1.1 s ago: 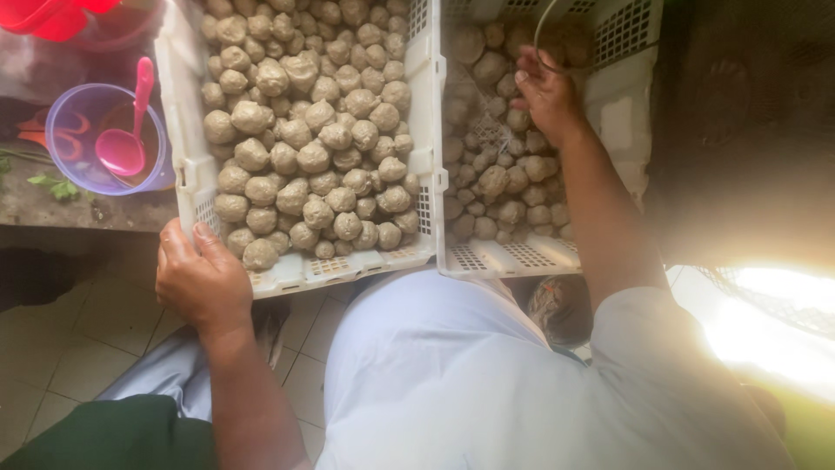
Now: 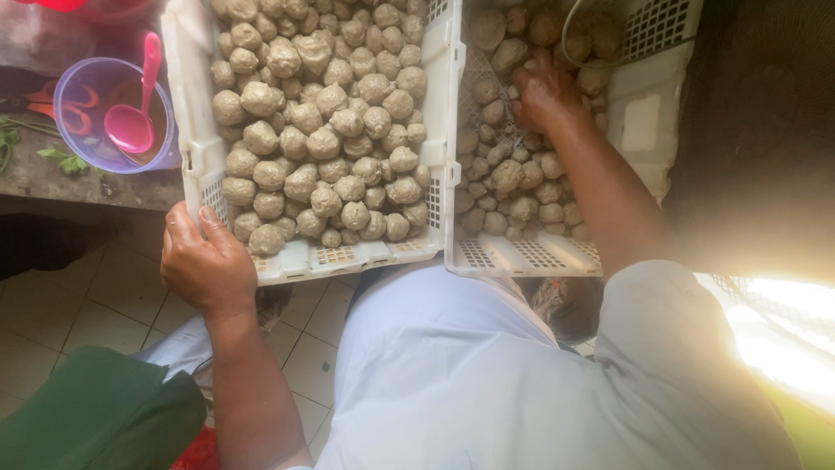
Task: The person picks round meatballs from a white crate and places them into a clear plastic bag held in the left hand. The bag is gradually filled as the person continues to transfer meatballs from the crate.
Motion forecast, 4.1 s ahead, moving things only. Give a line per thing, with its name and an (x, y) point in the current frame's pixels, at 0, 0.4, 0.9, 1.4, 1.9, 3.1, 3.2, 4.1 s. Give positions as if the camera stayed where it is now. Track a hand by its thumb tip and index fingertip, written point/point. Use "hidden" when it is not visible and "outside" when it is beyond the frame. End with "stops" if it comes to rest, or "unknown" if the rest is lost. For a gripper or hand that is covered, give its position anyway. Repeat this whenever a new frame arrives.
handful of small round meatballs: hidden hidden hidden hidden (543, 83) (525, 122) (531, 120) (400, 170)
left hand: (206, 209)/(189, 204) (207, 218)/(190, 211) (227, 206)/(218, 206) (228, 198)/(219, 201) (231, 200)/(222, 202) (237, 205)/(224, 206) (239, 206)/(226, 207) (224, 207)/(206, 204)
right hand: (514, 107)/(515, 79) (518, 114)/(512, 103) (497, 132)/(488, 116) (477, 112)/(475, 88) (578, 72)/(549, 67) (574, 78)/(531, 87) (583, 83)/(534, 89) (430, 112)/(379, 138)

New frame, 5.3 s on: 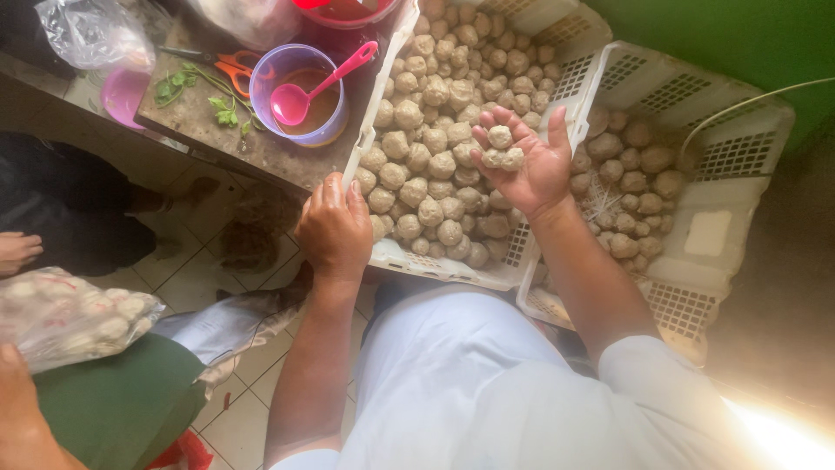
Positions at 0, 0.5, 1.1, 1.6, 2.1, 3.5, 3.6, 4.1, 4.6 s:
left hand: (356, 185)/(343, 179) (354, 187)/(340, 180) (354, 183)/(340, 174) (357, 179)/(340, 171) (349, 178)/(335, 170) (350, 176)/(338, 168) (350, 176)/(337, 167) (350, 175)/(339, 167) (484, 141)/(490, 137)
right hand: (567, 109)/(501, 110) (566, 87)/(546, 81) (646, 244)/(643, 235) (596, 236)/(586, 224) (553, 261)/(532, 244) (566, 228)/(578, 185) (562, 221)/(577, 169) (568, 227)/(575, 195) (569, 267)/(563, 241)

